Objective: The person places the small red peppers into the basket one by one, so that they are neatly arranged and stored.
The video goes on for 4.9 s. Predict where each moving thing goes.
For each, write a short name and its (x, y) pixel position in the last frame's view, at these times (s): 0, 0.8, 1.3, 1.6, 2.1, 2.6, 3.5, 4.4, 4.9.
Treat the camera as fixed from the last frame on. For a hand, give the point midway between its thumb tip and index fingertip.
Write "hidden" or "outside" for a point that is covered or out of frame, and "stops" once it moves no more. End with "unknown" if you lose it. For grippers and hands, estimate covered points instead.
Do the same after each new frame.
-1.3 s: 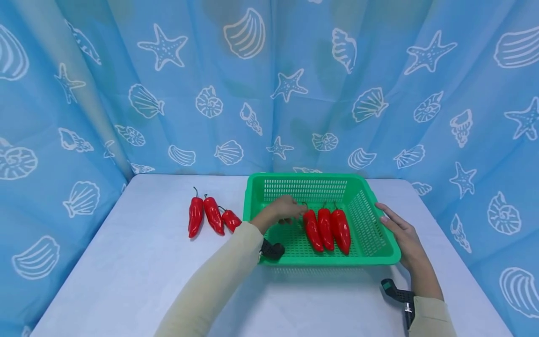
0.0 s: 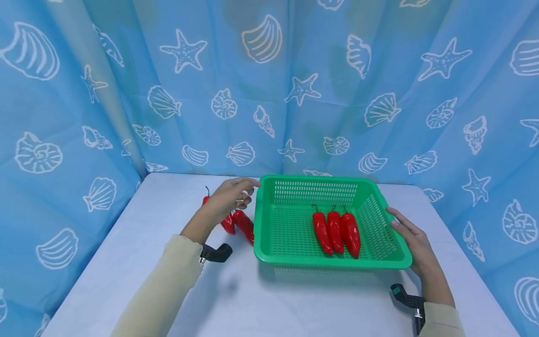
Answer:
small red pepper: (206, 201) (206, 201) (206, 201) (206, 201) (206, 201) (205, 214) (209, 216) (219, 203) (235, 200)
left hand: (264, 185) (217, 193) (211, 199) (208, 204) (208, 208) (211, 214) (211, 215) (223, 202) (240, 200)

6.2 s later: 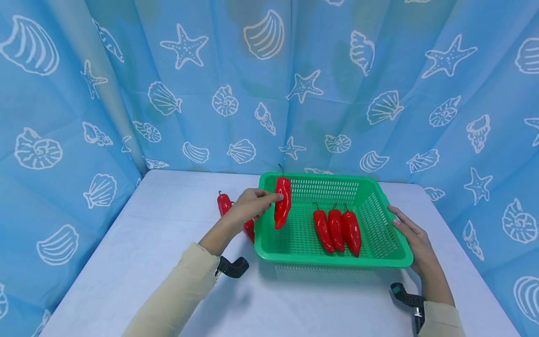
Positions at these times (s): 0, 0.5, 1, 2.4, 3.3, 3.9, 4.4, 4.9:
small red pepper: (282, 201) (296, 202) (305, 207) (307, 228) stops
left hand: (281, 198) (296, 200) (303, 205) (303, 223) (303, 224) (298, 201) (265, 183) (247, 184)

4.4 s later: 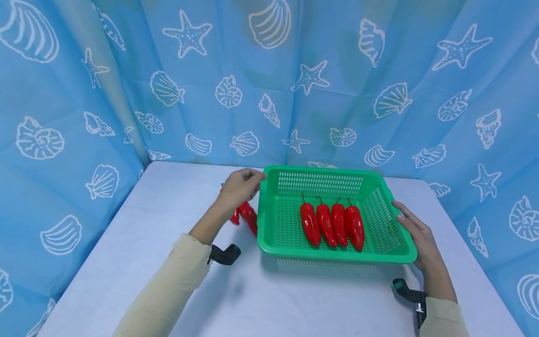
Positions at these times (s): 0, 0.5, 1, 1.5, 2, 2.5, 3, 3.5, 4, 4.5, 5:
small red pepper: (234, 216) (234, 216) (234, 216) (234, 216) (228, 202) (229, 202) (230, 206) (228, 204) (226, 198) (235, 189) (252, 189)
left hand: (268, 177) (251, 178) (229, 188) (227, 196) (230, 202) (232, 205) (231, 206) (231, 205) (229, 200) (237, 192) (253, 189)

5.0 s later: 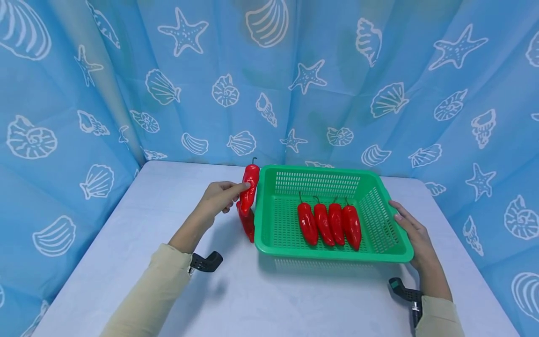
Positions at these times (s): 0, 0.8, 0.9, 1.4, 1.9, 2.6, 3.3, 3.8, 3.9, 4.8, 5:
small red pepper: (248, 188) (275, 189) (278, 190) (286, 196) (291, 202) (297, 211) (297, 223) (305, 226) (305, 226) (299, 226) (299, 226)
left hand: (250, 189) (274, 188) (277, 189) (286, 197) (292, 205) (297, 214) (298, 222) (305, 224) (305, 224) (301, 213) (299, 205)

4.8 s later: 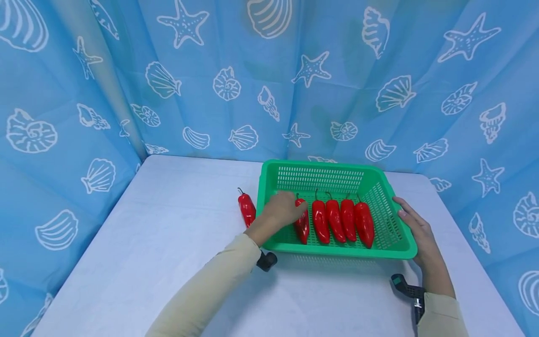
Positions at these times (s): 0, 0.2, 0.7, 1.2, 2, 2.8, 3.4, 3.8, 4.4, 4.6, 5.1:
small red pepper: (247, 211) (247, 211) (247, 211) (247, 211) (247, 211) (246, 226) (241, 224) (239, 219) (242, 216) (244, 216) (257, 219)
left hand: (304, 209) (301, 201) (278, 183) (249, 190) (244, 207) (251, 212) (245, 209) (240, 203) (242, 196) (243, 195) (255, 194)

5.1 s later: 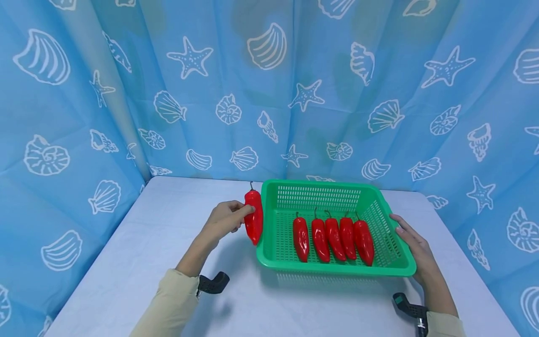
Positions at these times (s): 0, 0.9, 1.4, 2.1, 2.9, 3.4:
small red pepper: (253, 216) (277, 219) (288, 221) (293, 225) (291, 233) (284, 246)
left hand: (255, 211) (277, 212) (287, 215) (297, 220) (298, 224) (295, 226)

